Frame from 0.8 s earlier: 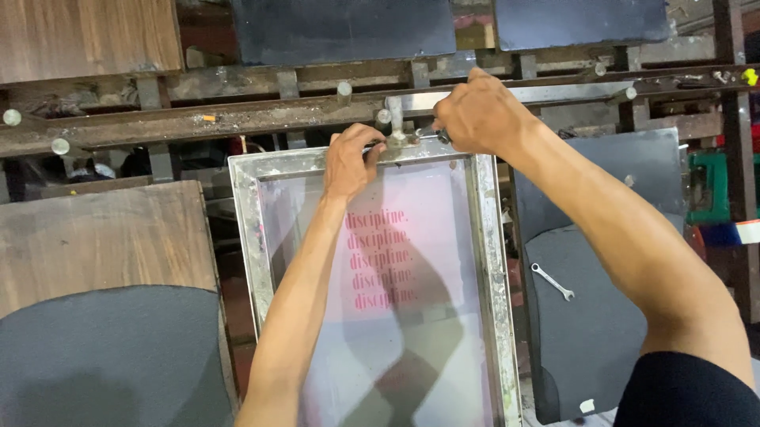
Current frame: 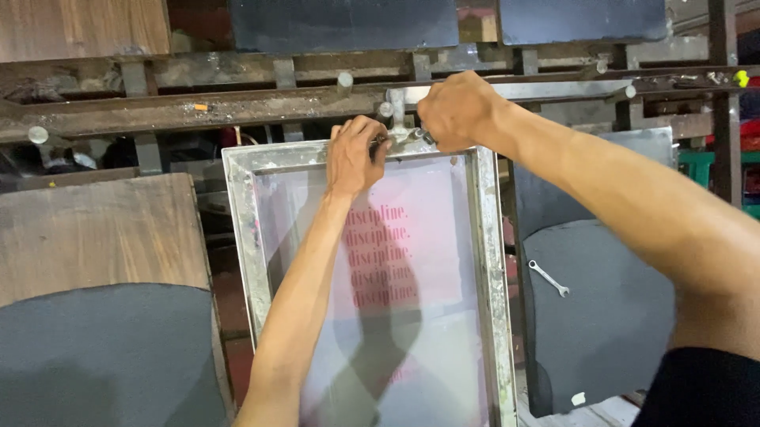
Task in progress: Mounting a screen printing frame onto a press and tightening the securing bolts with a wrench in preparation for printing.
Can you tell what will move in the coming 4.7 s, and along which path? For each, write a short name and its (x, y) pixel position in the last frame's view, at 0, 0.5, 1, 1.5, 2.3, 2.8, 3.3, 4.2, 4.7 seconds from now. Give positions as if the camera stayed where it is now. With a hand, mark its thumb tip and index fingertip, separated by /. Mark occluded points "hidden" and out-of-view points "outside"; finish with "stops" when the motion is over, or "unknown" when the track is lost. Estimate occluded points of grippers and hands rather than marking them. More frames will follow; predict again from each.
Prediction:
silver combination wrench: (547, 278) (547, 278) (547, 278) (547, 278) (547, 278) (547, 278) (547, 278) (528, 265) (527, 255)
dark-handled screwdriver: (429, 138) (429, 122) (441, 119) (550, 87) outside (597, 335) (557, 260) (708, 108) (692, 100)
left hand: (388, 142)/(386, 136) (393, 144)/(388, 136) (390, 143)/(387, 136) (389, 143)/(391, 135) outside outside outside (518, 282)/(525, 276) (529, 269)/(525, 269)
right hand: (442, 125)/(452, 134) (443, 123)/(443, 115) (464, 109)/(455, 112) (568, 86)/(566, 91) outside (574, 345)/(569, 334) (550, 296)/(552, 295) (701, 123)/(692, 125) (705, 100)/(700, 102)

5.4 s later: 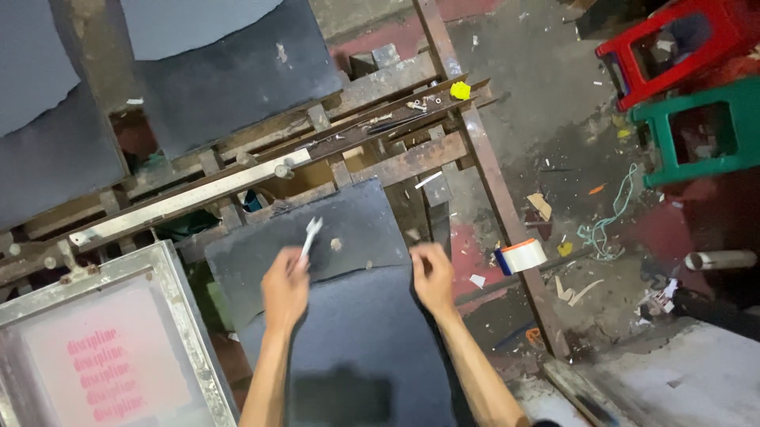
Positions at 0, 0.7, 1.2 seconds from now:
silver combination wrench: (306, 247) (345, 142) (345, 142)
left hand: (302, 258)/(306, 256) (336, 177)/(332, 165) outside
right hand: (414, 252)/(409, 252) (478, 281)/(473, 278) (492, 279)/(511, 246)

